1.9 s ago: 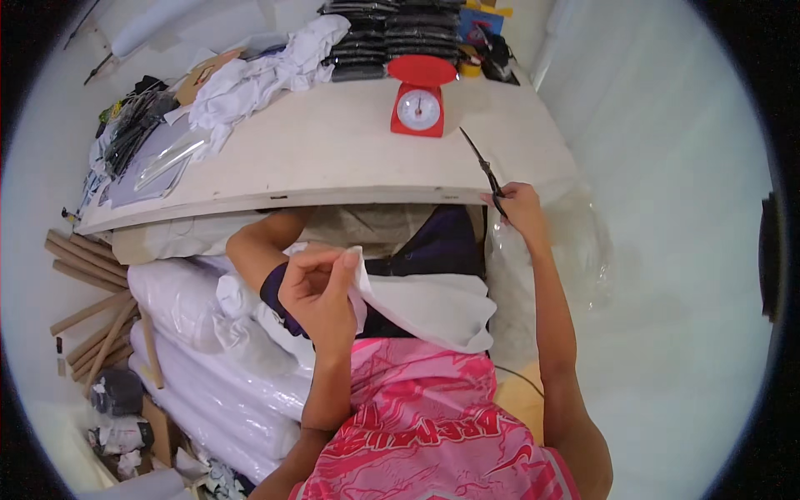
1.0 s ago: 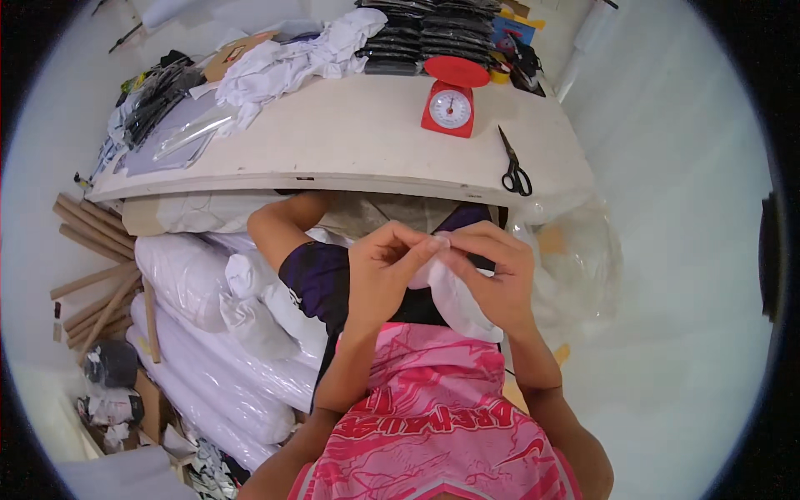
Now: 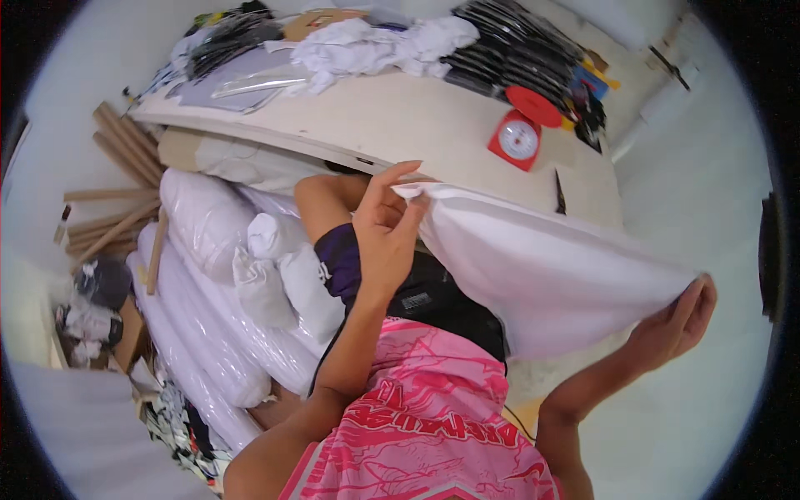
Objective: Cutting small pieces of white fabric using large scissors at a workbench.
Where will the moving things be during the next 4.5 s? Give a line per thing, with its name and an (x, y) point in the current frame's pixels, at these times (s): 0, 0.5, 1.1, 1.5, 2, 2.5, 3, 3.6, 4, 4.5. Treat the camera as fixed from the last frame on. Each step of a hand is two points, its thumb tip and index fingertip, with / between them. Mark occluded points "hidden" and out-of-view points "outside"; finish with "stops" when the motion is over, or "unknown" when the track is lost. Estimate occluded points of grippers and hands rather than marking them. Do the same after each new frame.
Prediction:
white fabric piece: (544, 272) (478, 323) (505, 311) (504, 314) stops
left hand: (421, 198)/(414, 173) (493, 272)/(493, 259) (512, 279)/(512, 271) (511, 284)/(518, 272) (510, 282)/(517, 270) (517, 291)/(520, 276) (519, 295)/(526, 281) (519, 286)/(523, 281) (506, 272)/(510, 260) (511, 282)/(517, 269)
right hand: (700, 291)/(700, 277) (497, 277)/(508, 244) (553, 265)/(564, 250) (528, 286)/(540, 273) (544, 276)/(553, 272) (547, 268)/(553, 263) (550, 267)/(555, 263) (563, 268)/(566, 265) (592, 207)/(593, 204) (557, 221)/(568, 210)

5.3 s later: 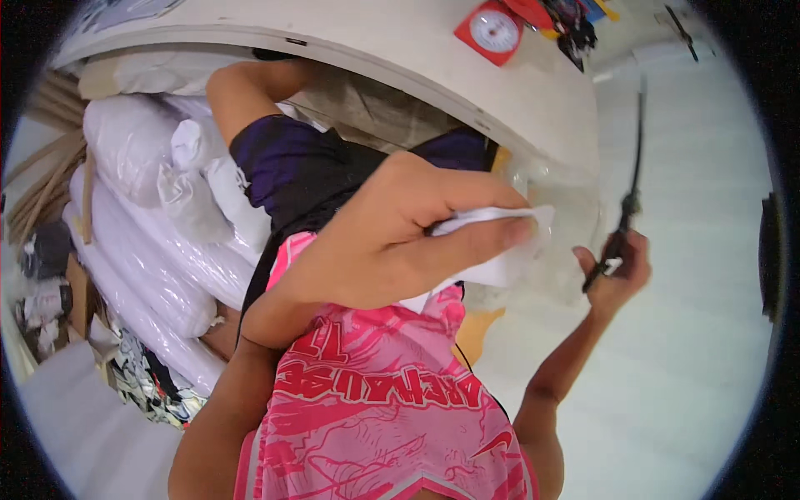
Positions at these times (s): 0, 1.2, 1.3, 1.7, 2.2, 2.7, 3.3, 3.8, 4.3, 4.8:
large black scissors: (629, 206) (637, 285) (638, 285) (633, 278) (633, 281) (623, 288) (612, 286) (659, 271) (616, 289) (607, 279)
white fabric piece: (485, 260) (492, 259) (493, 260) (493, 258) (493, 259) (489, 261) (483, 263) (486, 260) (486, 257) (475, 236)
left hand: (517, 235)/(519, 233) (506, 226)/(510, 221) (502, 228)/(506, 222) (508, 229)/(520, 212) (510, 229)/(523, 211) (504, 240)/(522, 217) (502, 240)/(523, 217) (499, 245)/(518, 220) (512, 226)/(525, 200) (516, 234)/(526, 198)
right hand: (575, 247)/(619, 231) (619, 308)/(673, 300) (619, 309)/(674, 303) (621, 304)/(670, 306) (621, 302)/(670, 305) (618, 306)/(667, 308) (613, 309)/(663, 311) (629, 301)/(671, 311) (609, 312)/(647, 321) (598, 303)/(641, 310)

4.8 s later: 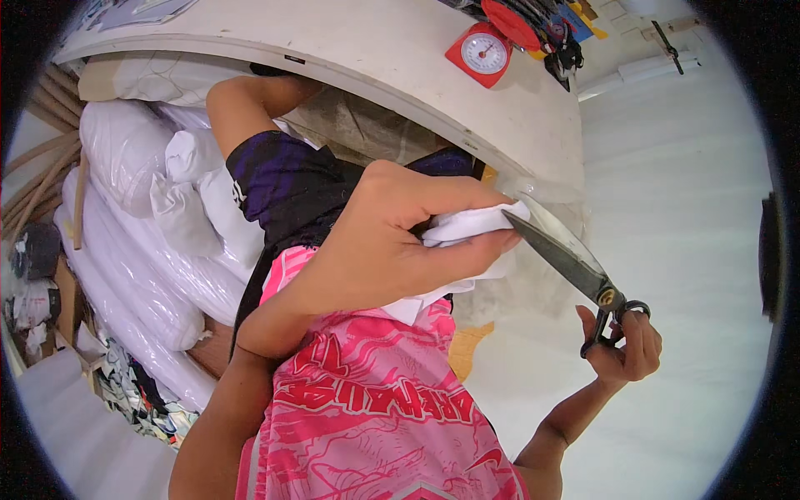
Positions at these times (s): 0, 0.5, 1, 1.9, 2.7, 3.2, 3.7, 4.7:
large black scissors: (589, 280) (587, 280) (582, 274) (578, 273) (586, 267) (582, 280) (577, 268) (524, 140)
white fabric piece: (462, 244) (464, 241) (458, 232) (452, 250) (453, 255) (449, 260) (439, 262) (446, 293)
left hand: (500, 240)/(508, 208) (503, 242)/(510, 211) (495, 228)/(501, 200) (488, 221)/(501, 183) (485, 218)/(505, 190) (481, 210)/(506, 178) (466, 211)/(486, 183) (493, 184)/(500, 195)
right hand: (583, 307)/(626, 310) (578, 307)/(623, 311) (567, 307)/(614, 306) (562, 305)/(607, 311) (576, 302)/(606, 314) (562, 313)/(606, 316) (567, 302)/(597, 317) (521, 155)/(533, 157)

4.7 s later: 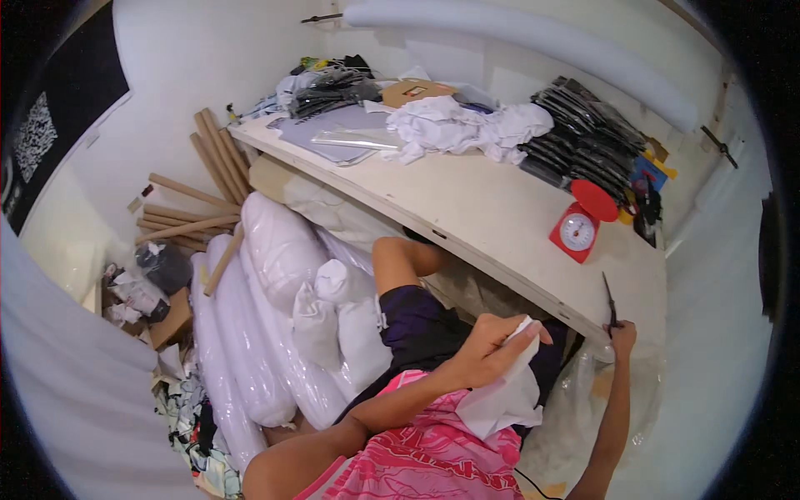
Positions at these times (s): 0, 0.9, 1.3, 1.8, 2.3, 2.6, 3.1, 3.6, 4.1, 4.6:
white fabric piece: (504, 390) (504, 372) (501, 374) (528, 363) (520, 364) (522, 363) (526, 360) (534, 322) (498, 341) (481, 339)
left hand: (534, 328)/(545, 338) (476, 297)/(516, 309) (482, 289)/(510, 305) (539, 336)/(536, 324) (527, 324)/(531, 317) (525, 322)/(528, 318) (518, 309)/(523, 307) (467, 257)/(468, 256) (503, 293)/(501, 285) (478, 305)/(462, 295)
right hand: (609, 324)/(619, 325) (511, 360)/(513, 361) (504, 350)/(508, 338) (549, 317)/(547, 312) (542, 326)/(539, 313) (539, 329)/(542, 316) (554, 330)/(552, 324) (604, 304)/(599, 295) (346, 403)/(347, 397) (518, 298)/(519, 286)

